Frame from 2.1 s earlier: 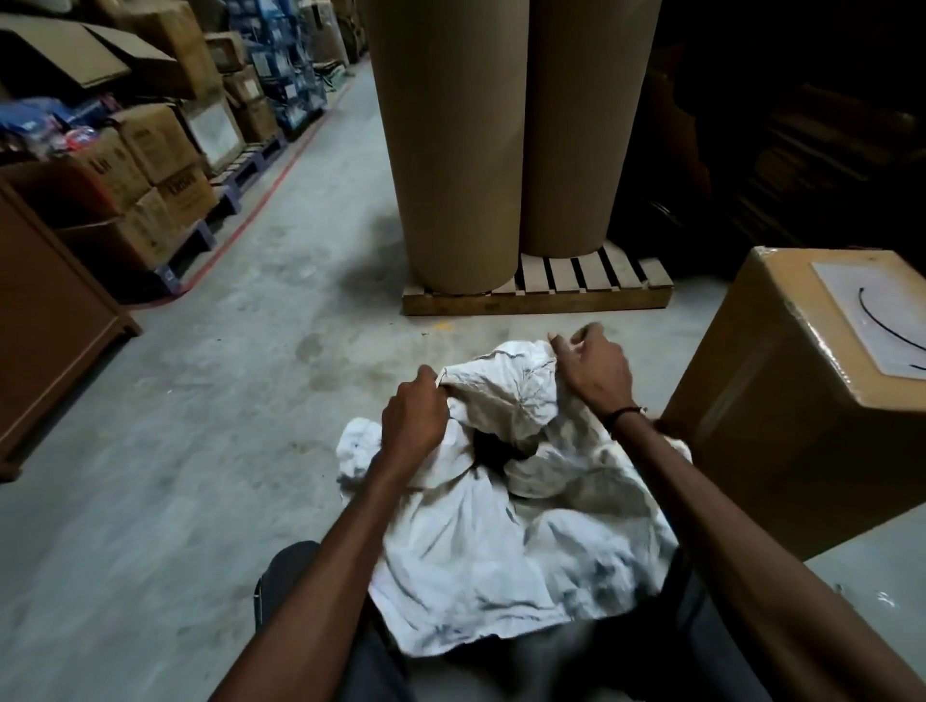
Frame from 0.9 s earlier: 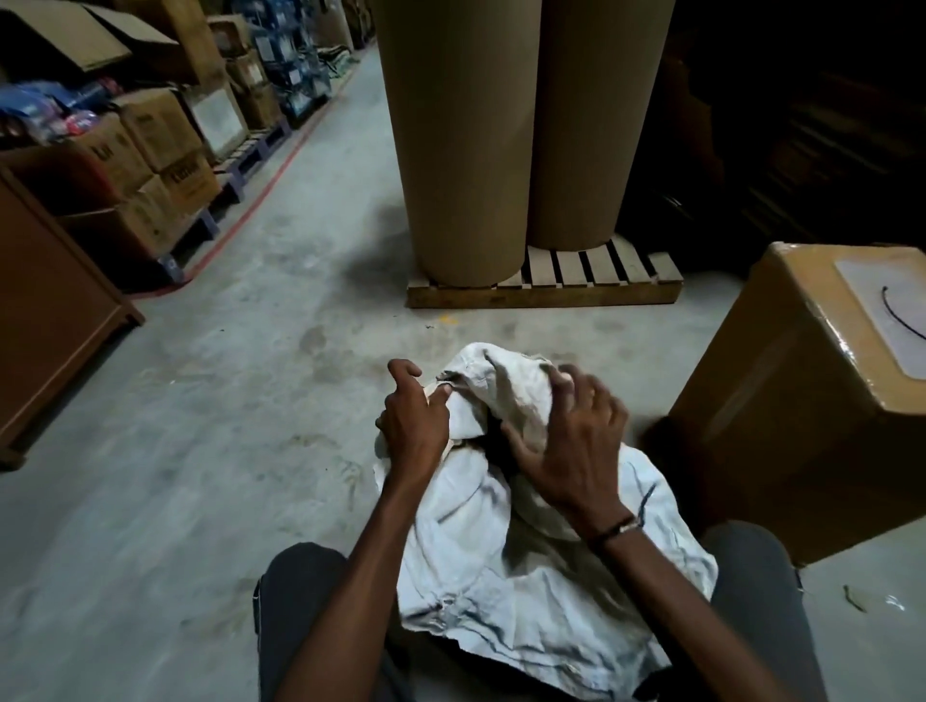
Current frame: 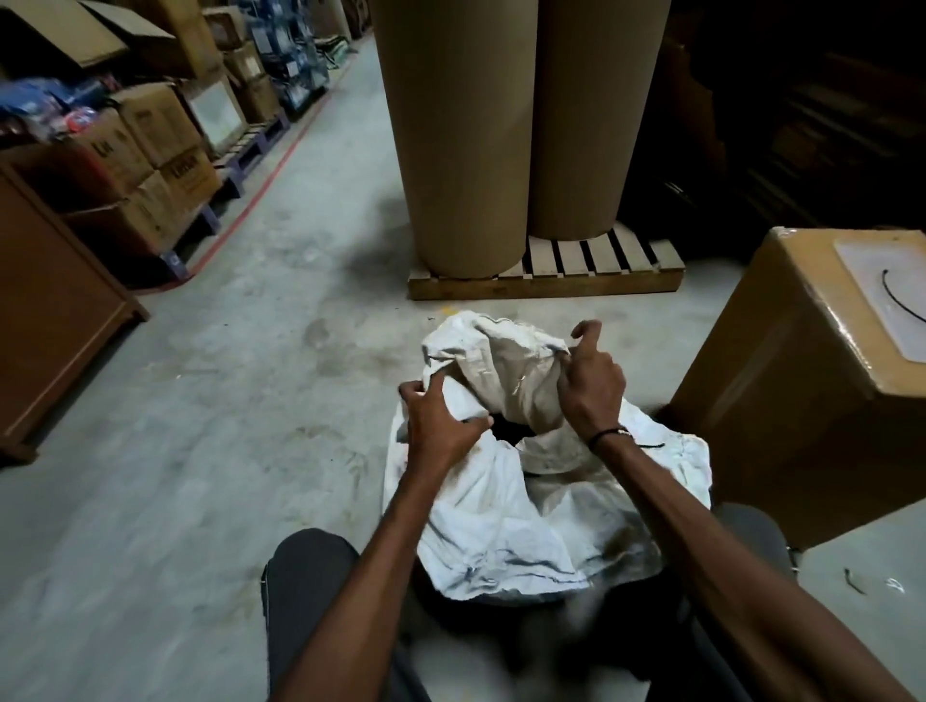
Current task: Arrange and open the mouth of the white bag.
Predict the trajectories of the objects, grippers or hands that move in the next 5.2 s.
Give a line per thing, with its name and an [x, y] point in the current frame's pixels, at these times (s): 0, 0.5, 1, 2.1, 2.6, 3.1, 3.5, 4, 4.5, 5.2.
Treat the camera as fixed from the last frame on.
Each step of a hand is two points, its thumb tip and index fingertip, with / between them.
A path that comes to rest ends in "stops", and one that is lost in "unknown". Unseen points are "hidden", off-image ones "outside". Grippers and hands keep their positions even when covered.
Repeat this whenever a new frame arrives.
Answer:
white woven sack: [532, 463] [527, 472] [524, 472] [506, 470] [500, 460] [505, 467] [506, 471] [507, 474] [498, 482] [503, 460]
left hand: [495, 420]/[453, 375] [394, 419]/[409, 400] [405, 421]/[414, 411] [492, 453]/[491, 404] [446, 427]/[431, 372] [454, 442]/[441, 392] [455, 437]/[461, 390] [435, 449]/[429, 383] [467, 454]/[437, 427] [411, 427]/[417, 373]
right hand: [569, 358]/[582, 336] [605, 376]/[606, 379] [588, 376]/[597, 361] [561, 440]/[545, 388] [562, 420]/[591, 383] [567, 410]/[597, 380] [523, 447]/[569, 392] [541, 443]/[591, 380] [551, 458]/[591, 404] [522, 464]/[565, 418]

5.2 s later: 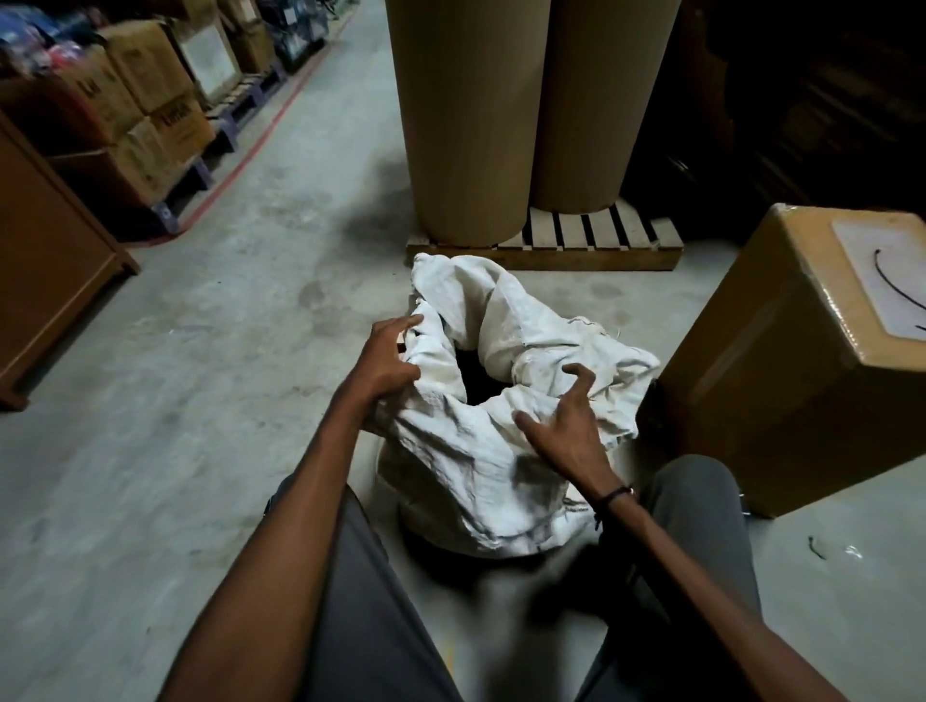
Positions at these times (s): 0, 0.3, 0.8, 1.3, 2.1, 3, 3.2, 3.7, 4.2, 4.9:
left hand: [412, 378]/[419, 327] [410, 382]/[420, 330] [402, 359]/[404, 314] [397, 366]/[397, 342] [444, 439]/[422, 455] [428, 423]/[419, 321] [415, 424]/[415, 321] [418, 431]/[415, 368] [511, 508]/[491, 461] [477, 413]/[478, 364]
right hand: [517, 416]/[561, 375] [517, 368]/[554, 311] [533, 351]/[552, 313] [543, 330]/[557, 293] [558, 279]/[581, 247] [522, 383]/[500, 339] [541, 427]/[518, 341] [525, 390]/[529, 328] [544, 331]/[569, 303] [515, 439]/[499, 399]

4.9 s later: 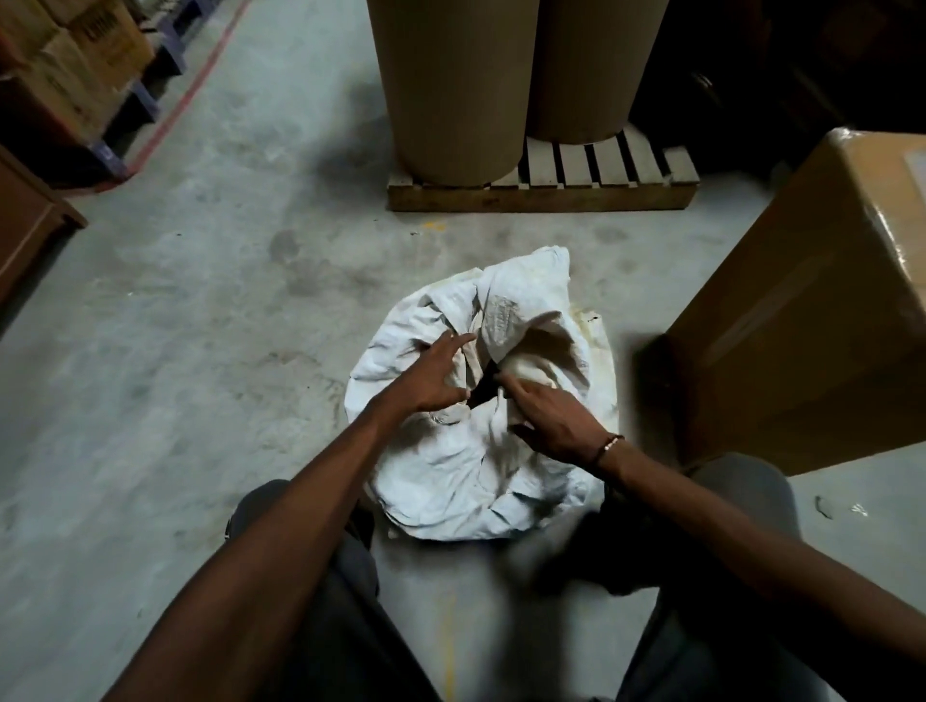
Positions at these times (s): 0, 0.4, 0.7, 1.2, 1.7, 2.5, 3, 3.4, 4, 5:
white woven sack: [485, 402] [491, 386] [489, 401] [493, 393] [501, 379] [497, 368] [492, 370] [489, 373] [485, 374] [487, 383]
left hand: [473, 399]/[472, 338] [441, 415]/[420, 327] [439, 403]/[430, 361] [471, 334]/[438, 298] [469, 381]/[452, 352] [432, 365]/[442, 296] [485, 382]/[454, 307] [464, 395]/[431, 311] [466, 374]/[464, 333] [434, 386]/[415, 345]
right hand: [517, 429]/[498, 382] [619, 367]/[585, 319] [556, 367]/[558, 338] [505, 473]/[499, 465] [539, 356]/[528, 335] [527, 396]/[519, 320] [529, 399]/[511, 310] [526, 390]/[523, 304] [513, 385]/[517, 304] [556, 403]/[526, 322]

